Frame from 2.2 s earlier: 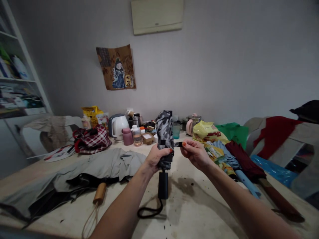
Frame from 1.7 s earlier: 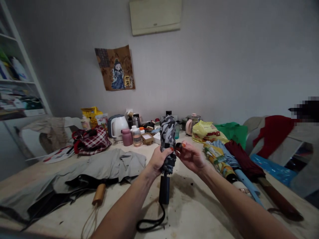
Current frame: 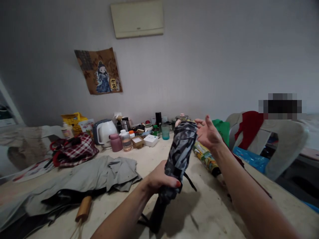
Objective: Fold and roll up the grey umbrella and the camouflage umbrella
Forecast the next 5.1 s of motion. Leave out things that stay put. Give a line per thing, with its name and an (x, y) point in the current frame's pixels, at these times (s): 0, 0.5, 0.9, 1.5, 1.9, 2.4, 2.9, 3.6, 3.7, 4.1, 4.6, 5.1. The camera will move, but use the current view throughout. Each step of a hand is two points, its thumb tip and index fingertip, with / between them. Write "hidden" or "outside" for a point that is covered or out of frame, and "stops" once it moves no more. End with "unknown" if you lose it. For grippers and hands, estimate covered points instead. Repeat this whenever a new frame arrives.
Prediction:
camouflage umbrella: (177, 161) (176, 161) (177, 169) (152, 148) (146, 150) (146, 148) (149, 151) (153, 151) (157, 151) (153, 148) (205, 149) (228, 170)
left hand: (179, 186)/(180, 173) (183, 178)/(179, 167) (181, 187)/(187, 179) (159, 162)/(163, 158) (147, 158)/(152, 164) (154, 155)/(160, 153) (160, 158)/(162, 157) (167, 163)/(165, 158) (168, 163)/(166, 157) (157, 149)/(155, 147) (164, 156)/(163, 152) (170, 168)/(169, 162)
right hand: (201, 119)/(193, 123) (171, 139)/(175, 138) (171, 142)/(174, 139) (164, 154)/(170, 156) (169, 146)/(175, 148) (170, 145)/(175, 148) (165, 151)/(169, 155) (163, 154)/(168, 157) (162, 154)/(167, 157) (159, 169)/(157, 149) (213, 160)/(209, 149) (193, 161)/(192, 151)

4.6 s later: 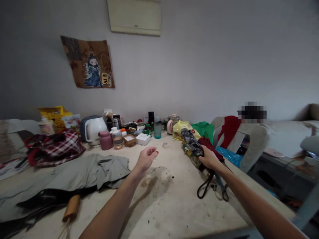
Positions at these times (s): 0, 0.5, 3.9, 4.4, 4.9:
camouflage umbrella: (195, 146) (215, 158) stops
grey umbrella with wooden handle: (67, 181) (67, 181) (124, 58) (126, 40) (129, 45)
left hand: (159, 152)/(158, 149) (165, 163)/(164, 157) (105, 130)/(104, 115) (127, 106)/(117, 97) (144, 87)/(147, 96)
right hand: (201, 156)/(198, 147) (184, 157)/(184, 148) unknown

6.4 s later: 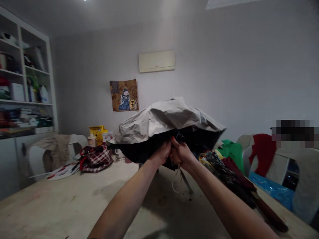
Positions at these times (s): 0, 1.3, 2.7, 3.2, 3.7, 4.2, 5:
grey umbrella with wooden handle: (168, 127) (177, 132) (174, 132) (173, 138) (151, 143) (149, 140) (148, 140)
left hand: (175, 135)/(175, 144) (140, 165)/(136, 159) (171, 153)/(171, 155) (176, 155)/(173, 154) (163, 155)/(160, 156) (153, 151)/(152, 153) (153, 152)/(154, 153)
right hand: (169, 137)/(172, 145) (181, 141)/(183, 145) (174, 148)/(174, 155) (170, 153)/(169, 156) (174, 176)/(167, 174) (189, 149)/(191, 154) (180, 147)/(176, 151)

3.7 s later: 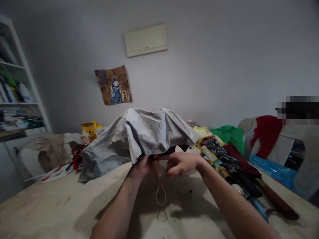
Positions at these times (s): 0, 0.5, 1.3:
left hand: (157, 148)/(154, 150) (146, 146)/(145, 147) (146, 146)/(147, 147)
right hand: (169, 173)/(162, 170) (187, 139)/(190, 145) (177, 137)/(172, 142)

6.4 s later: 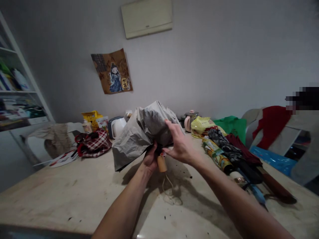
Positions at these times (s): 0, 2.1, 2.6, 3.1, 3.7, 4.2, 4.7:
grey umbrella with wooden handle: (149, 131) (144, 135) (157, 130) (173, 123) (173, 129) (169, 130) (181, 124)
right hand: (165, 145)/(166, 124) (173, 156)/(176, 157) unknown

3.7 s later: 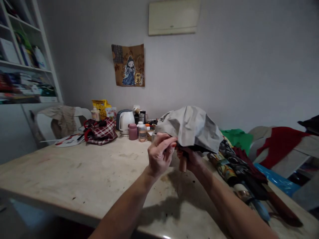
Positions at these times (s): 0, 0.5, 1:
grey umbrella with wooden handle: (188, 130) (183, 131) (197, 127)
left hand: (176, 144)/(178, 138) (176, 147)/(176, 141) (170, 141)/(173, 141)
right hand: (181, 148)/(181, 147) (179, 154)/(180, 150) (186, 145)/(188, 144)

